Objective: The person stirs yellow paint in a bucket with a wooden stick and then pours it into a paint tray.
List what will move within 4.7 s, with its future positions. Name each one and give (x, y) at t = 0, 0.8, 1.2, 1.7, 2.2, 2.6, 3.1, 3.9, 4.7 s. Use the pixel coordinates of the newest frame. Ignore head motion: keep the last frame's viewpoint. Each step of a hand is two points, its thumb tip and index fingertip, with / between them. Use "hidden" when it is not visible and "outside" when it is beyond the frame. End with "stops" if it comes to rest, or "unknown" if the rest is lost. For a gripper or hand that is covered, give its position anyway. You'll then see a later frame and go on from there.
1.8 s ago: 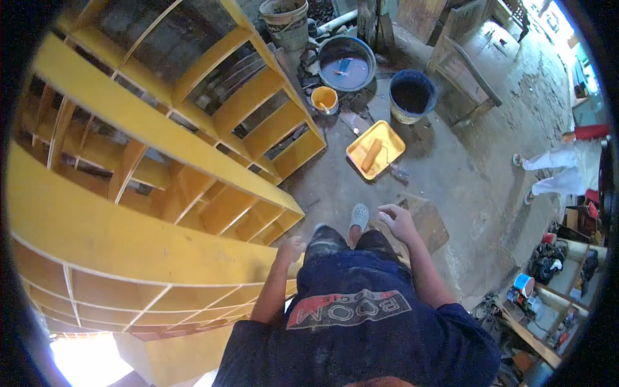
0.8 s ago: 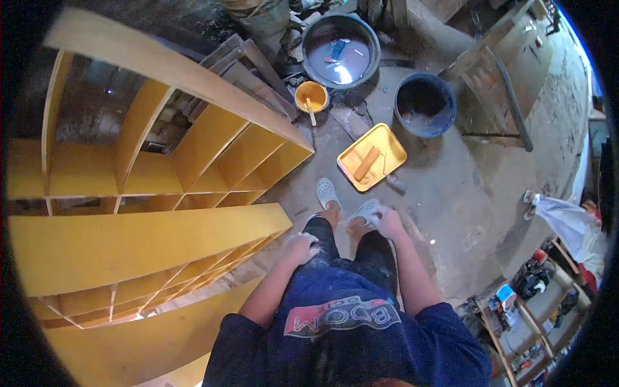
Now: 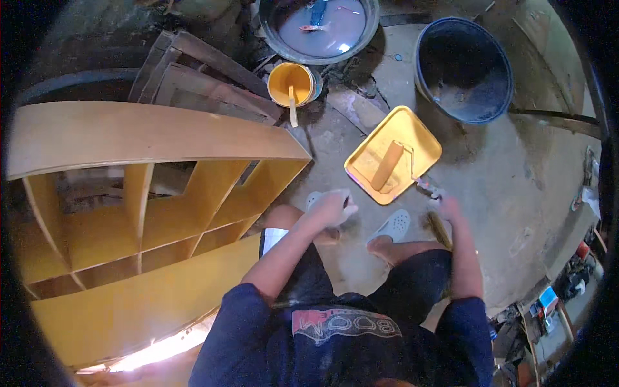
yellow paint tray: (393, 155) (393, 155) (404, 150) (374, 146) (375, 143) (385, 158) stops
paint roller: (387, 165) (389, 165) (388, 153) (365, 158) (381, 166) stops
small bucket of yellow paint: (293, 85) (293, 85) (293, 85) (293, 85) (293, 85) (293, 85) (293, 85) (300, 95) (330, 127)
wooden stirring stick: (292, 106) (292, 106) (292, 106) (292, 106) (292, 106) (292, 106) (292, 106) (292, 106) (348, 172)
left hand: (356, 209)/(347, 204) (365, 203)/(357, 197) (372, 177)/(374, 183) (333, 131)/(325, 123) (339, 169)/(334, 153) (335, 167)/(328, 154) (328, 168)/(322, 161) (310, 157)/(307, 150) (294, 121)/(290, 104)
right hand: (432, 203)/(436, 198) (432, 182)/(440, 184) (439, 169)/(450, 180) (420, 160)/(434, 172) (413, 155)/(421, 150) (419, 188)/(426, 189) (331, 112)/(340, 102) (322, 100)/(324, 88) (364, 172)/(365, 146)

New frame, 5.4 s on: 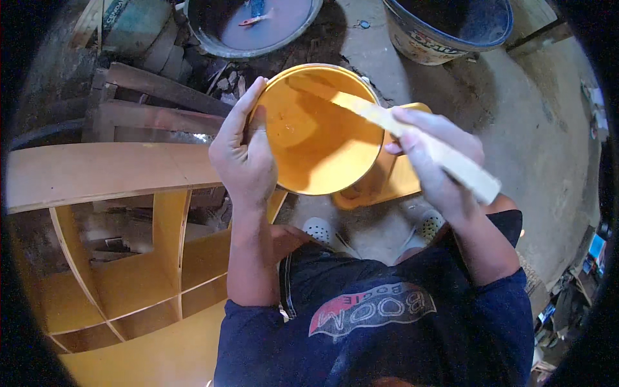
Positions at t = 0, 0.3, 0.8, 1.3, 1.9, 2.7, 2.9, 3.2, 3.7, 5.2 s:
small bucket of yellow paint: (317, 129) (311, 121) (300, 114) (307, 103) (318, 102) (309, 125) (309, 126) (300, 119) stops
wooden stirring stick: (392, 128) (355, 162) (354, 169) (343, 153) (361, 144) (368, 139) (356, 156) (354, 175) (365, 156) (362, 138)
left hand: (259, 114)/(259, 81) (253, 108)/(254, 78) (233, 120)/(223, 83) (239, 128)/(224, 82) (258, 133)/(255, 83) (252, 121)/(248, 84) (249, 128)/(245, 88) (241, 126)/(234, 87) (244, 132)/(243, 85) (246, 121)/(239, 85)
right hand: (406, 136)/(396, 114) (360, 178)/(350, 150) (370, 190)/(354, 166) (367, 183)/(350, 160) (388, 177)/(371, 152) (388, 164)/(378, 143) (373, 181)/(362, 157) (361, 191)/(351, 163) (376, 161)/(369, 149) (360, 164)/(354, 133)

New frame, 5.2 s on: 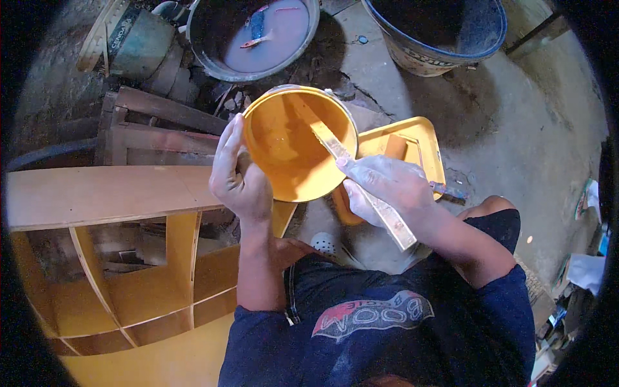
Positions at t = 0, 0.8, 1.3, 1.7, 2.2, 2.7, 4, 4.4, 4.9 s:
paint roller: (394, 150) (394, 150) (394, 150) (394, 150) (394, 150) (394, 150) (394, 150) (394, 150) (390, 174)
small bucket of yellow paint: (300, 143) (301, 139) (290, 137) (284, 126) (277, 120) (298, 126) (276, 135) (278, 144) (274, 148)
wooden stirring stick: (351, 167) (340, 174) (335, 184) (364, 179) (368, 167) (364, 170) (268, 113) stops
left hand: (248, 150)/(239, 117) (247, 149)/(237, 118) (236, 152)/(227, 120) (228, 157)/(217, 130) (237, 166)/(211, 133) (252, 154)/(242, 115) (246, 143)/(241, 136) (256, 157)/(247, 152) (330, 161)/(322, 156)
right hand: (354, 188)/(345, 162) (342, 206)/(329, 176) (344, 218)/(327, 198) (362, 206)/(353, 187) (369, 193)/(363, 175) (355, 189)/(355, 172) (439, 149)/(437, 143) (437, 189)/(440, 182) (442, 177)/(453, 177)

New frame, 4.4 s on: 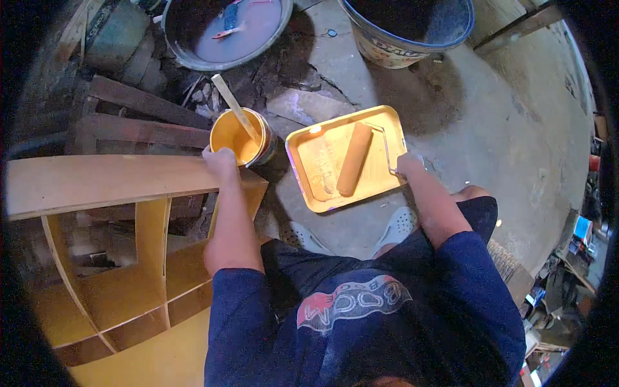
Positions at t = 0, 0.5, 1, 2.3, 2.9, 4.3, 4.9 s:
yellow paint tray: (346, 158) (346, 158) (345, 156) (355, 147) (264, 174) hidden hidden
paint roller: (354, 159) (358, 155) (331, 162) (367, 141) (338, 182) hidden outside
left hand: (221, 151)/(212, 146) (294, 151)/(286, 147) (299, 179)/(295, 178) (305, 165)/(307, 158) (206, 179)/(218, 176) unknown
right hand: (401, 175)/(403, 169) (405, 161)/(416, 162) (380, 171)/(385, 166) (430, 161)/(442, 149) (463, 245)/(463, 219) unknown

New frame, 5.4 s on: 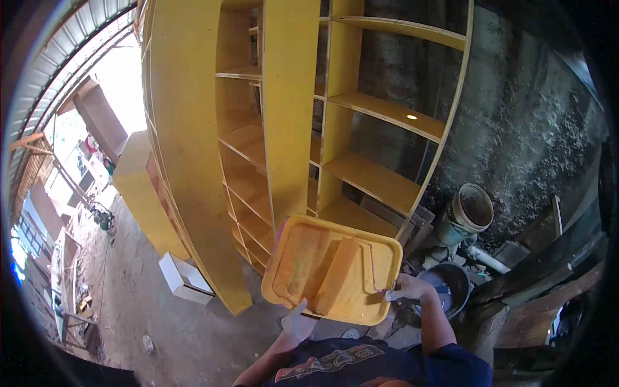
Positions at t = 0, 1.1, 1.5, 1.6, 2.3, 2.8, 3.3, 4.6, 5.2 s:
yellow paint tray: (332, 270) (264, 304) (233, 304) (224, 304) (160, 293) (144, 301) (123, 320) (89, 297) (77, 301)
paint roller: (335, 277) (262, 306) (229, 306) (220, 307) (160, 296) (139, 301) (117, 318) (81, 295) (75, 300)
left hand: (306, 301)/(317, 296) (276, 343)/(273, 328) (248, 339)/(241, 328) (241, 339)/(234, 328) (176, 320)/(171, 312) (158, 320)/(156, 318) (130, 335)/(132, 332) (94, 303)/(95, 305) (82, 300)/(82, 304)
right hand: (387, 299)/(381, 288) (318, 316)/(315, 309) (276, 312)/(274, 306) (266, 312)/(264, 306) (192, 293)/(194, 292) (160, 290)/(164, 291) (129, 311)/(138, 311) (87, 283)/(89, 284) (78, 282)/(80, 285)

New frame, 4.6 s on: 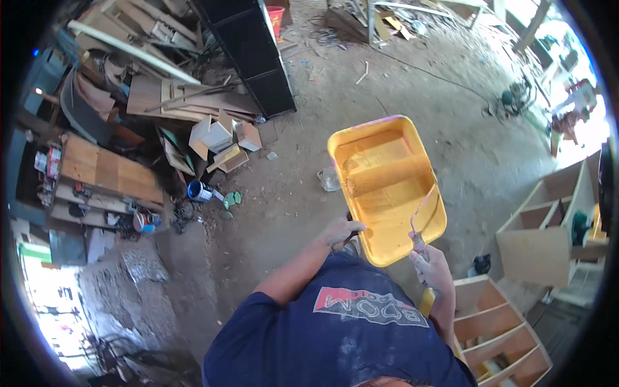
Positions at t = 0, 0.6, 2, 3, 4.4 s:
yellow paint tray: (387, 189) (380, 111) (337, 39) (321, 3) (314, 4)
paint roller: (389, 174) (380, 102) (336, 30) outside outside
left hand: (364, 230)/(366, 210) (382, 147)/(374, 130) (339, 58)/(334, 54) (321, 10)/(318, 11) (324, 5)/(320, 8)
right hand: (411, 257)/(409, 250) (431, 150)/(424, 144) (378, 40)/(382, 44) outside outside

